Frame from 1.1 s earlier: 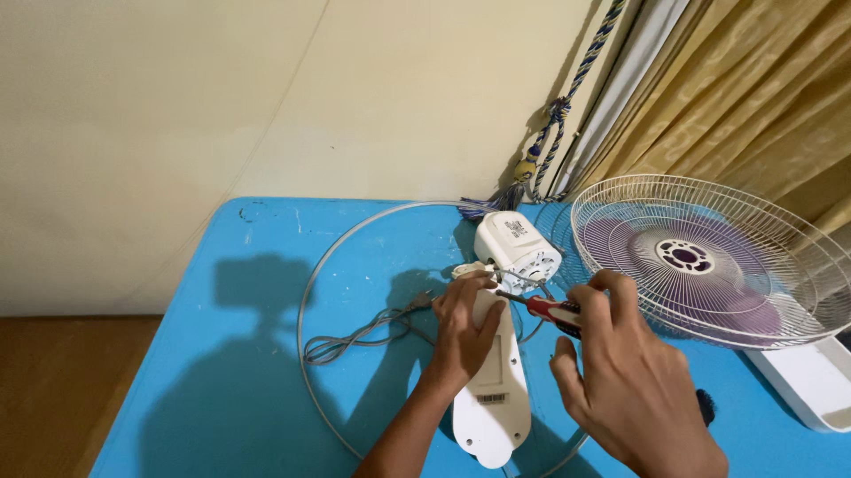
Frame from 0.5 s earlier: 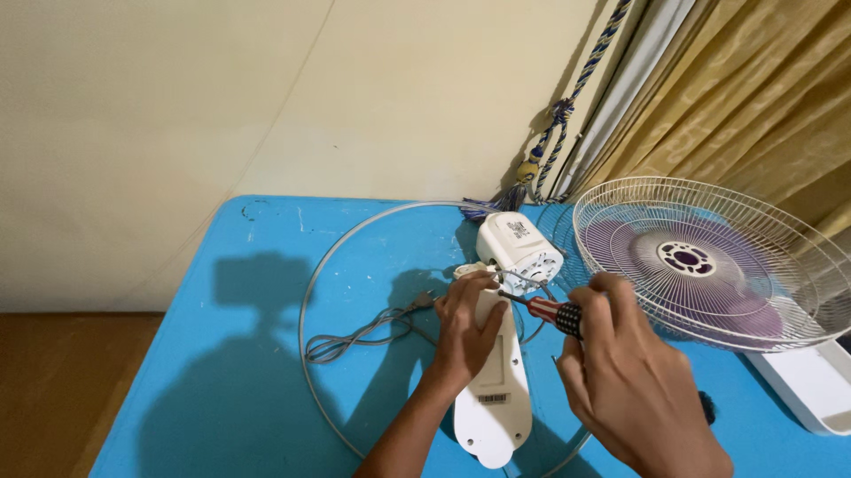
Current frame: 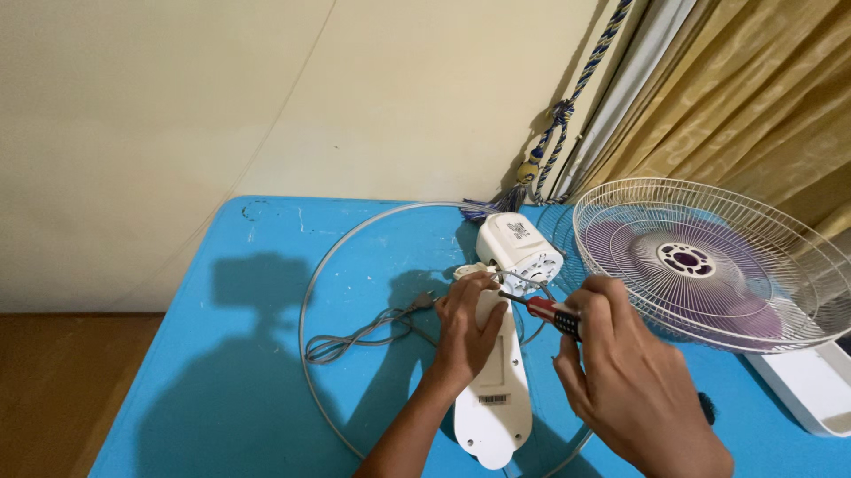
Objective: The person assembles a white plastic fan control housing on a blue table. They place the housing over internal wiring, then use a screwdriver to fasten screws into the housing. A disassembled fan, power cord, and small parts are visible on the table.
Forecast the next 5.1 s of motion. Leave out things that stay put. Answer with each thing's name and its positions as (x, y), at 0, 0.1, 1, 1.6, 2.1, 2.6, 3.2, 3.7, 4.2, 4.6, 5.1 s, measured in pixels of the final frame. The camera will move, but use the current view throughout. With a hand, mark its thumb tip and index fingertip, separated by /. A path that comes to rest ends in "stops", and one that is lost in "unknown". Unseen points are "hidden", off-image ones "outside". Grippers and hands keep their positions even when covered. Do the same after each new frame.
red and black handled screwdriver: (543, 309) (543, 309) (542, 309) (537, 309) (538, 308) (536, 308) (538, 309) (536, 308) (535, 309) (536, 310) (589, 331)
right hand: (559, 335)/(579, 306) (559, 332)/(575, 317) (559, 330)/(575, 310) (547, 341)/(563, 311) (538, 332)/(572, 307) (561, 340)/(556, 307) (548, 338)/(569, 310) (552, 339)/(558, 308) (536, 330)/(561, 309) (532, 331)/(553, 304) (598, 361)/(628, 350)

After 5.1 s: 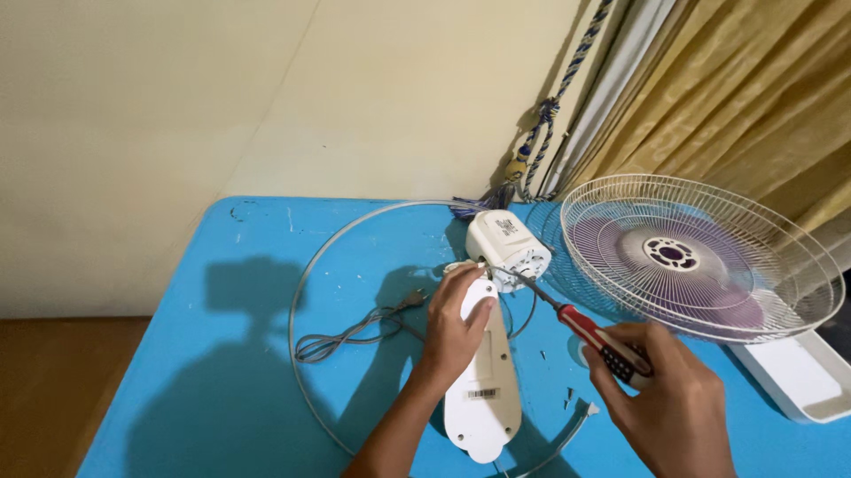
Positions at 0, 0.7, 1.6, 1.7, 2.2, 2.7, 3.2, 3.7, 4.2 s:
red and black handled screwdriver: (576, 321) (555, 370) (534, 367) stops
small metal screw: (543, 355) (543, 355) (543, 355) (543, 355) (546, 348) (551, 340) (471, 361) (457, 355) (459, 356)
left hand: (490, 300)/(481, 268) (495, 303)/(484, 272) (514, 360)/(519, 346) (513, 365)/(519, 350) (492, 378)/(494, 364) (468, 366)/(468, 356) (456, 359)/(453, 348) stops
right hand: (585, 351)/(614, 339) (552, 395)/(568, 375) (544, 373)/(553, 363) (564, 364)/(566, 348) (550, 347)/(549, 340) (555, 346)/(559, 340) (481, 372)/(483, 356) (466, 368)/(466, 354) (467, 364)/(466, 356)

